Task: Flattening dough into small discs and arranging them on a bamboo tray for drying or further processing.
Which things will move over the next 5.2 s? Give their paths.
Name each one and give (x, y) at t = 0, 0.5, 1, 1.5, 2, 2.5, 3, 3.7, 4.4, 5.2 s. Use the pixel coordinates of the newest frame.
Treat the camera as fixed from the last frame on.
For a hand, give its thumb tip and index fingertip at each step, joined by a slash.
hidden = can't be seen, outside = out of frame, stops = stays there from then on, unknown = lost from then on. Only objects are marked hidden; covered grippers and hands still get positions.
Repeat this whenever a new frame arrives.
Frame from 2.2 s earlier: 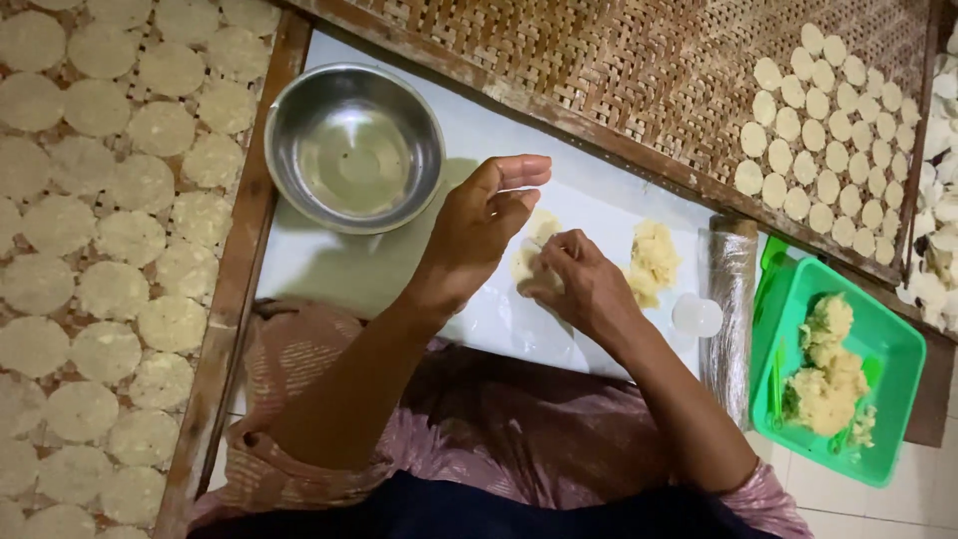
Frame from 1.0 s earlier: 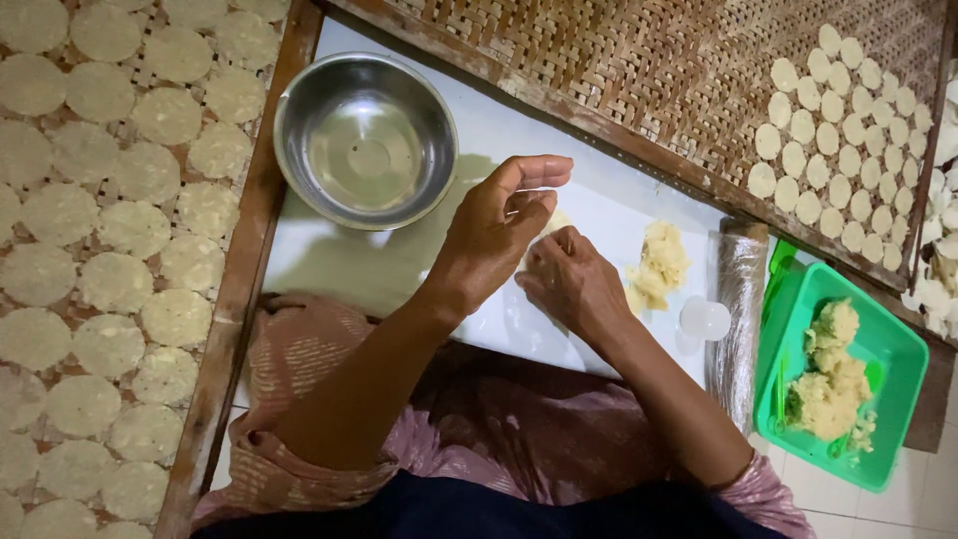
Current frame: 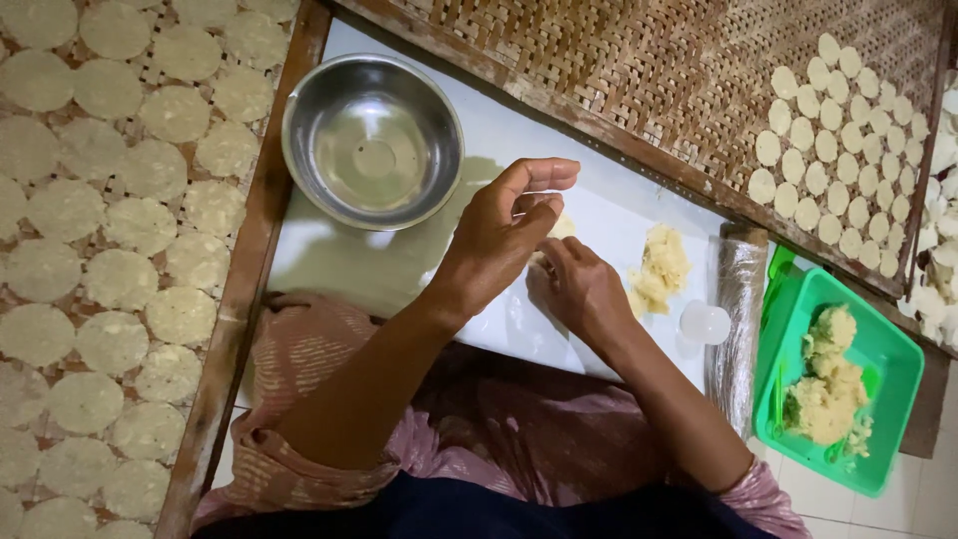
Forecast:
small dough disc: hidden (567, 258) (673, 207) (856, 15) (819, 38) (814, 46) (809, 53) stops
left hand: (556, 202)/(572, 167) (555, 201)/(573, 168) (564, 202)/(564, 176) (521, 207)/(529, 177) (471, 225)/(483, 196) (476, 228)/(486, 199) (473, 232)/(483, 202) (565, 182)/(568, 153) (557, 184)/(569, 146) (562, 183)/(577, 150)
right hand: (540, 274)/(540, 255) (584, 255)/(573, 244) (707, 204)/(687, 199) (886, 13)/(863, 13) (842, 41)/(832, 37) (828, 61)/(823, 51) (825, 77)/(818, 56) (760, 137)/(772, 131) (567, 253)/(570, 235) (568, 251)/(572, 228)

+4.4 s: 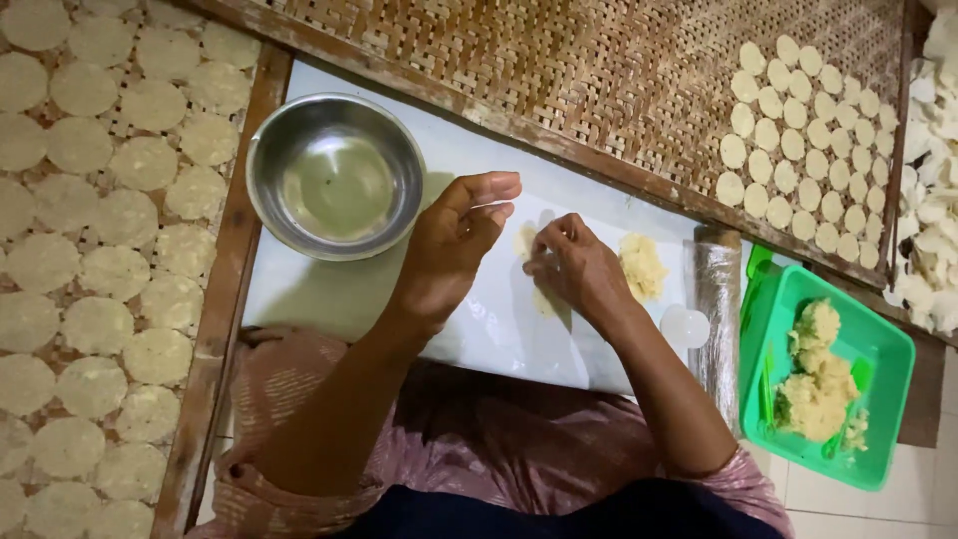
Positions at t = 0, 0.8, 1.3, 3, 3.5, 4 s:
small dough disc: (531, 240) (534, 242) (550, 227) (801, 10) (794, 21) (789, 16)
right hand: (540, 269)/(541, 251) (539, 267)/(541, 245) (568, 230)/(567, 215) (815, 27)/(820, 12) (808, 43)/(806, 25) (807, 43)/(806, 31)

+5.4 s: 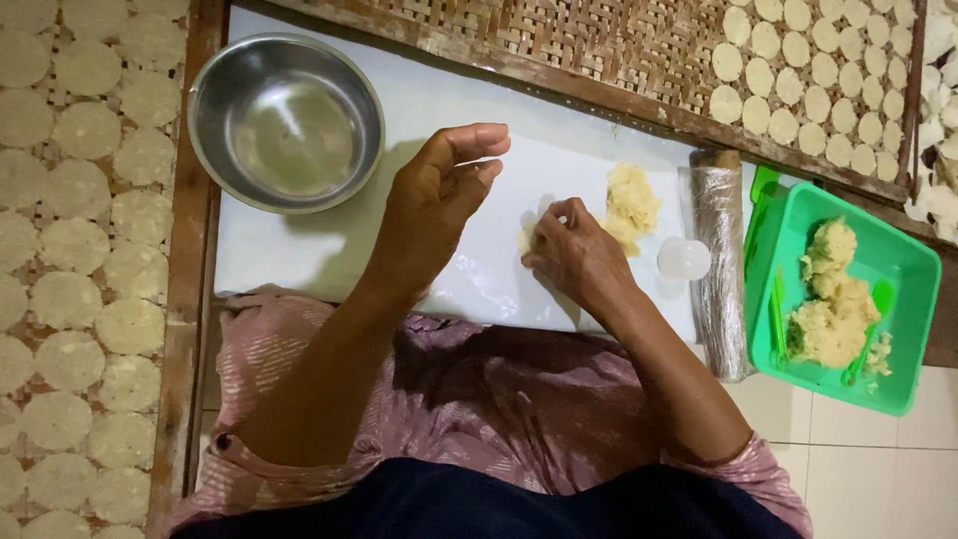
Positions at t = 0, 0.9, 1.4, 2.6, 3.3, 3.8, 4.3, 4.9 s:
small dough disc: (531, 240) (533, 236) (564, 223) (694, 94) (695, 67) (692, 94) (693, 92) (715, 78)
left hand: (494, 167)/(498, 129) (496, 168)/(504, 133) (495, 170)/(503, 135) (502, 167)/(512, 125) (500, 167)/(513, 126) (501, 168)/(514, 125) (501, 165)/(513, 122) (514, 152)/(520, 112)
right hand: (533, 261)/(543, 237) (534, 251)/(539, 242) (583, 227)/(580, 215) (728, 87)/(723, 84) (737, 63)/(732, 59) (716, 105)/(708, 94) (732, 105)/(716, 97) (647, 179)/(646, 156)

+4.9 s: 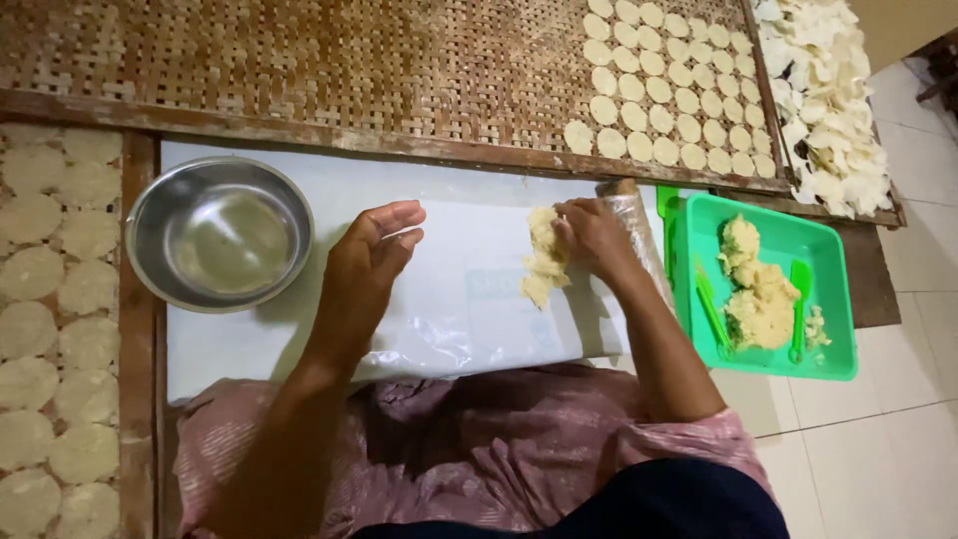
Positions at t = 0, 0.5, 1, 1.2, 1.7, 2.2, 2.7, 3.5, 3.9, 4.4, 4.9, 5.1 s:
lump of dough scraps: (546, 255) (553, 259) (546, 273) (548, 275) (542, 277) (546, 283) (542, 283) (541, 291) (477, 294) (474, 310) stops
left hand: (412, 239)/(412, 205) (410, 248)/(410, 206) (415, 246)/(414, 204) (431, 251)/(432, 205) (432, 235)/(428, 197) (424, 242)/(421, 202) (420, 239)/(418, 203) (421, 240)/(420, 201) (420, 245)/(420, 201) (421, 244)/(420, 202) (425, 246)/(428, 202) (429, 249)/(433, 204)
right hand: (561, 227)/(555, 208) (571, 223)/(567, 225) (567, 277)/(559, 262) (578, 252)/(564, 236) (554, 267)/(557, 254) (555, 268)/(554, 250) (553, 270)/(549, 252) (542, 300)/(546, 259) (477, 292)/(480, 268) (532, 252)/(517, 242) (511, 261)/(498, 244) (515, 317)/(510, 292)

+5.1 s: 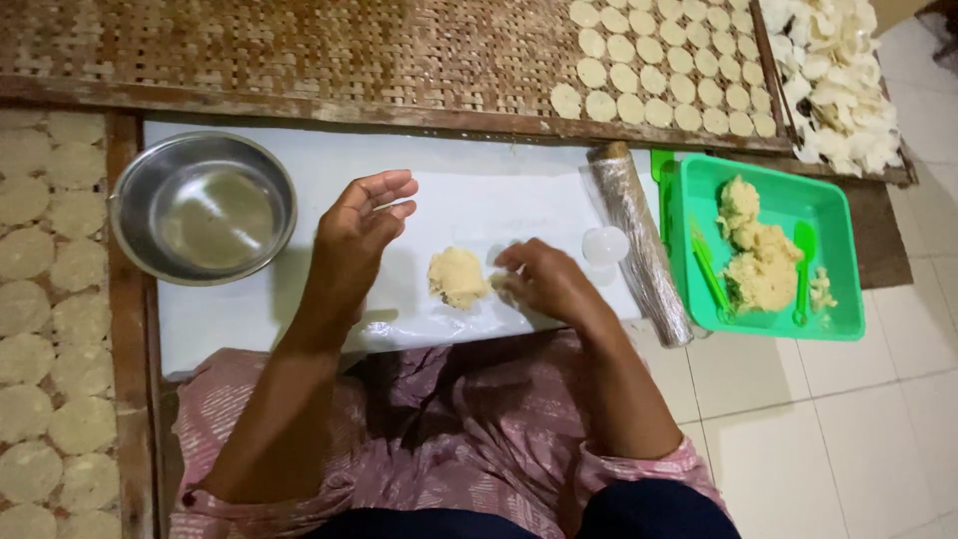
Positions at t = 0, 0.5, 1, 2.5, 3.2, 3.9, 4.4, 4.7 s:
plastic-wrapped rolling pin: (641, 244) (641, 244) (641, 244) (641, 244) (622, 239) (472, 295) (462, 274) (458, 263)
small white plastic cutter cup: (605, 247) (605, 247) (605, 247) (663, 203) (638, 202) stops
left hand: (401, 217)/(405, 173) (405, 213)/(406, 176) (402, 221)/(403, 179) (406, 227)/(411, 184) (406, 223)/(405, 187) (441, 263)/(426, 223) (430, 238)/(419, 191) (423, 213)/(413, 161)
right hand: (504, 289)/(498, 265) (495, 271)/(488, 248) (492, 274)/(460, 260) (656, 222)/(665, 177) (613, 275)/(646, 214) (464, 318)/(447, 260) (449, 268)/(440, 213) (451, 237)/(444, 194)

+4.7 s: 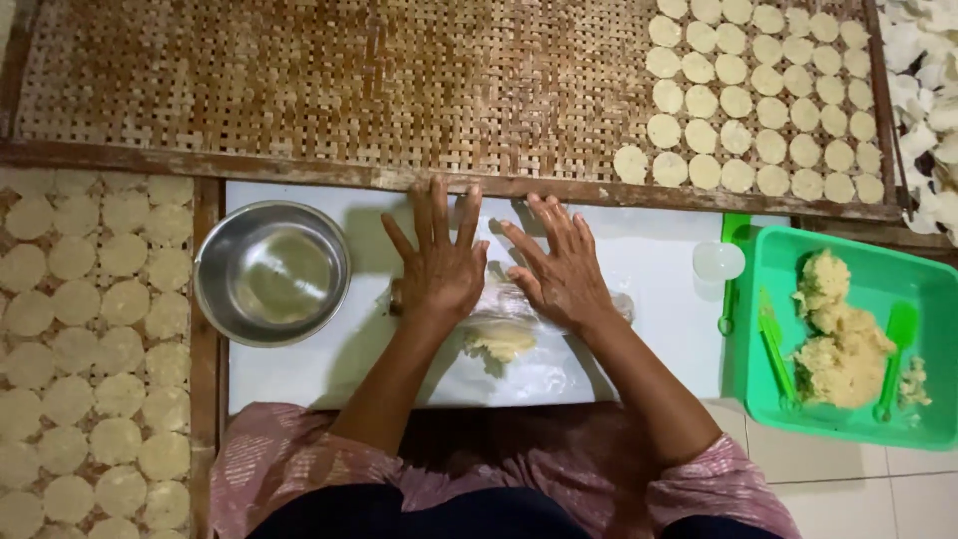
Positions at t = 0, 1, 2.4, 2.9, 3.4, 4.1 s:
lump of dough scraps: (501, 326) (506, 291) stops
plastic-wrapped rolling pin: (510, 302) (508, 321) stops
left hand: (482, 242)/(475, 191) (491, 287)/(477, 258) (488, 286)/(474, 263) (489, 286)/(476, 263) (488, 286)/(475, 263) (491, 343)/(474, 282)
right hand: (506, 273)/(504, 226) (580, 232)/(563, 215) (584, 272)/(550, 275) (633, 224)/(613, 210) (573, 273)/(542, 261) (563, 348)/(546, 288)

